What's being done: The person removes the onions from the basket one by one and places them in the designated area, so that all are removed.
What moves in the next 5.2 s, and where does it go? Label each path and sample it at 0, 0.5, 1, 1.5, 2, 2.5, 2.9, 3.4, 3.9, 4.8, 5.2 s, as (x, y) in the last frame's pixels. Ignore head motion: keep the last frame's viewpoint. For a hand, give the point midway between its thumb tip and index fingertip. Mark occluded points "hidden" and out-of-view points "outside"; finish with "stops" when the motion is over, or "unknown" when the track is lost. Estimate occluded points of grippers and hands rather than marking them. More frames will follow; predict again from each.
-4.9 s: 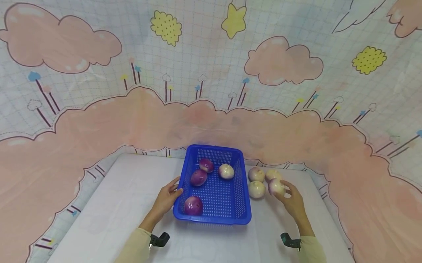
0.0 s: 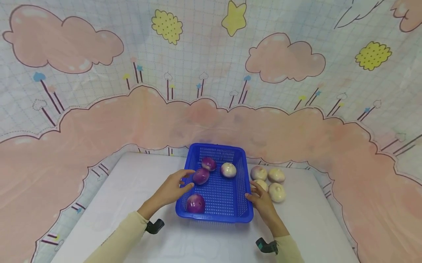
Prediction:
white and purple onion: (195, 204) (195, 204) (195, 204) (197, 205) (198, 203) (201, 204) (202, 206) (202, 196) (199, 189) (172, 166) (168, 169)
left hand: (190, 178) (202, 195) (202, 204) (198, 205) (198, 203) (199, 202) (201, 205) (201, 196) (196, 188) (169, 170) (164, 171)

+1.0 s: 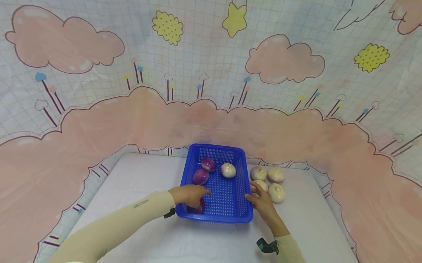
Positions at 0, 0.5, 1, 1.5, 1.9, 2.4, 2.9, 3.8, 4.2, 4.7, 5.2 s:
white and purple onion: (196, 205) (196, 205) (198, 204) (201, 205) (202, 206) (202, 196) (199, 189) (172, 167) (168, 169) (169, 170) (169, 173)
left hand: (202, 204) (198, 205) (198, 203) (199, 202) (201, 205) (201, 196) (196, 188) (169, 170) (164, 172) stops

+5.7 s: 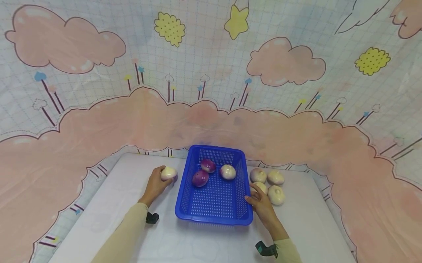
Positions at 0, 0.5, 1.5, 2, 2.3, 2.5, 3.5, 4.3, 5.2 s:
left hand: (164, 172) (165, 172) (162, 166) (167, 160) (178, 155) (186, 154) (218, 155) (221, 169) (223, 178)

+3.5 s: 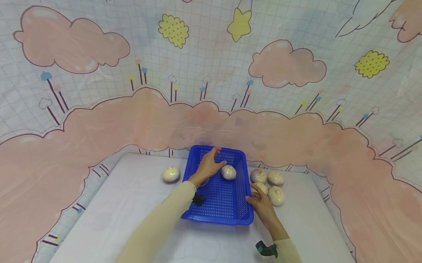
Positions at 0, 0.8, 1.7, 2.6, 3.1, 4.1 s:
white and purple onion: (229, 172) (228, 172) (228, 178) (233, 173) (229, 167) (211, 168)
left hand: (219, 155) (222, 170) (224, 179) (228, 173) (225, 167) (205, 168)

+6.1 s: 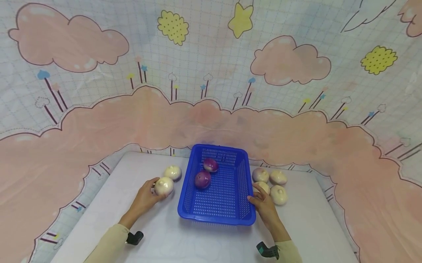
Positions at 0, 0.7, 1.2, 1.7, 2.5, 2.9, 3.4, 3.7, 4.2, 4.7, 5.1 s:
left hand: (158, 186) (161, 189) (158, 184) (162, 173) (189, 166) (197, 161) (205, 168) (205, 167) (206, 174) (205, 179) (207, 174)

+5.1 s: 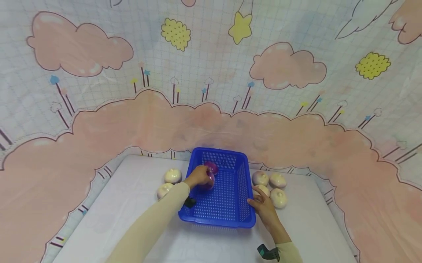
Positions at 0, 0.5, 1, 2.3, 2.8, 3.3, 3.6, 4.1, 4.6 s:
white and purple onion: (206, 180) (207, 177) (207, 174) (184, 159) (167, 160) (155, 163) (151, 165) (150, 169) (153, 175)
left hand: (207, 177) (207, 176) (205, 172) (176, 160) (160, 160) (148, 162) (143, 165) (142, 171) (146, 176)

